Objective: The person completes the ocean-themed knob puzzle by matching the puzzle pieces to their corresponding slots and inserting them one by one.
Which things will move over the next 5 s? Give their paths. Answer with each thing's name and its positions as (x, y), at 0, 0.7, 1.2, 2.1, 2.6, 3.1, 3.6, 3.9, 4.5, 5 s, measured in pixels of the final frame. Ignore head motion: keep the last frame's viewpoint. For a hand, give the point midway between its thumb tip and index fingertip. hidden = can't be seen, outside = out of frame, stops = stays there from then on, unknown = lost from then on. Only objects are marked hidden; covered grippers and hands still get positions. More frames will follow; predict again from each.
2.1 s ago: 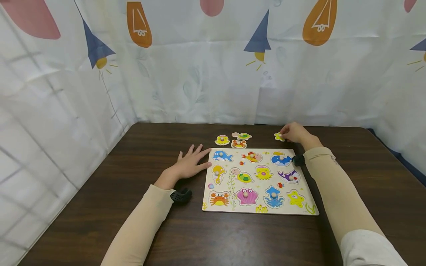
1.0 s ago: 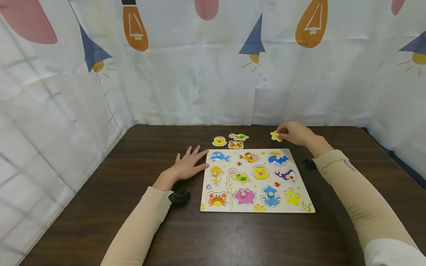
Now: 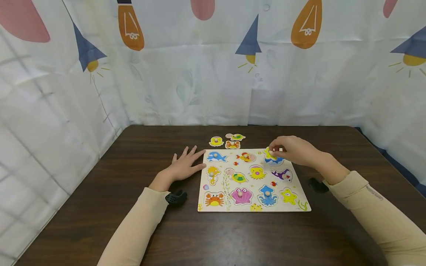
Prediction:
yellow starfish puzzle piece: (271, 154) (278, 174) (285, 188) (289, 197) stops
right hand: (266, 155) (275, 179) (280, 191) (284, 200) (285, 199) (283, 200) (283, 200) (285, 196) (283, 172) (261, 153)

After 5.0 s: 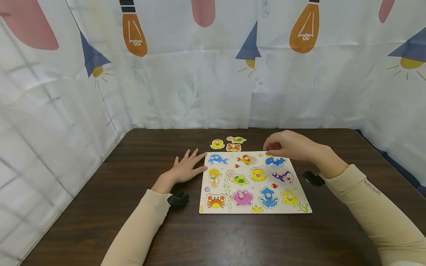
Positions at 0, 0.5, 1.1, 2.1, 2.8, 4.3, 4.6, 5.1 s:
orange crab puzzle piece: (234, 148) (234, 148) (234, 148) (232, 147) (232, 147) (233, 155) (233, 159) (232, 170)
right hand: (261, 155) (240, 144) (227, 146) (225, 148) (225, 148) (226, 157) (225, 161) (225, 173)

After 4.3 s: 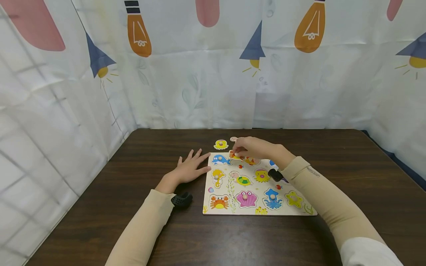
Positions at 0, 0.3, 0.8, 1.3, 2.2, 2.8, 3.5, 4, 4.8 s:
orange crab puzzle piece: (237, 155) (237, 160) (236, 170) (231, 182) (221, 201) stops
right hand: (230, 157) (229, 162) (228, 173) (223, 187) (215, 206) (211, 206) (210, 205) (212, 192) (227, 147)

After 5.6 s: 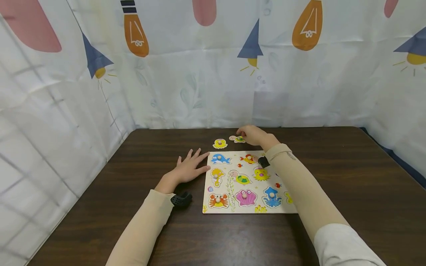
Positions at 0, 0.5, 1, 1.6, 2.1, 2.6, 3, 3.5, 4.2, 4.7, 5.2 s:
green turtle puzzle piece: (240, 139) (239, 139) (239, 141) (240, 141) (240, 138) (243, 141) (244, 145) (243, 151) (243, 162) (241, 173) (241, 177)
right hand: (234, 136) (233, 139) (233, 140) (234, 140) (236, 138) (237, 142) (239, 146) (238, 152) (237, 165) (235, 176) (235, 179)

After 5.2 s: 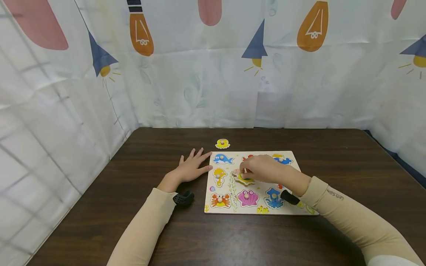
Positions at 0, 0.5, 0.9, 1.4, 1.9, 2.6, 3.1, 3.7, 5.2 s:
right hand: (237, 179) (236, 181) (236, 181) (235, 181) (236, 180) (234, 153) (233, 136) (220, 140) (218, 145)

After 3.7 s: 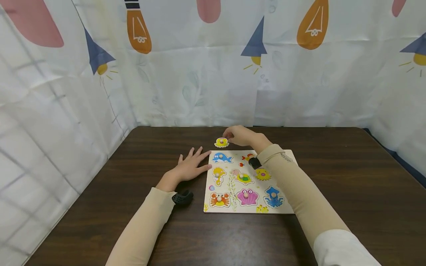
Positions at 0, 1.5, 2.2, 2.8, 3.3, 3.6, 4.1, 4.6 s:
yellow octopus puzzle piece: (222, 142) (225, 145) (225, 142) (234, 141) (241, 144) (248, 145) (260, 153) (264, 166)
right hand: (219, 139) (217, 144) (218, 140) (228, 140) (235, 143) (243, 145) (254, 154) (258, 167)

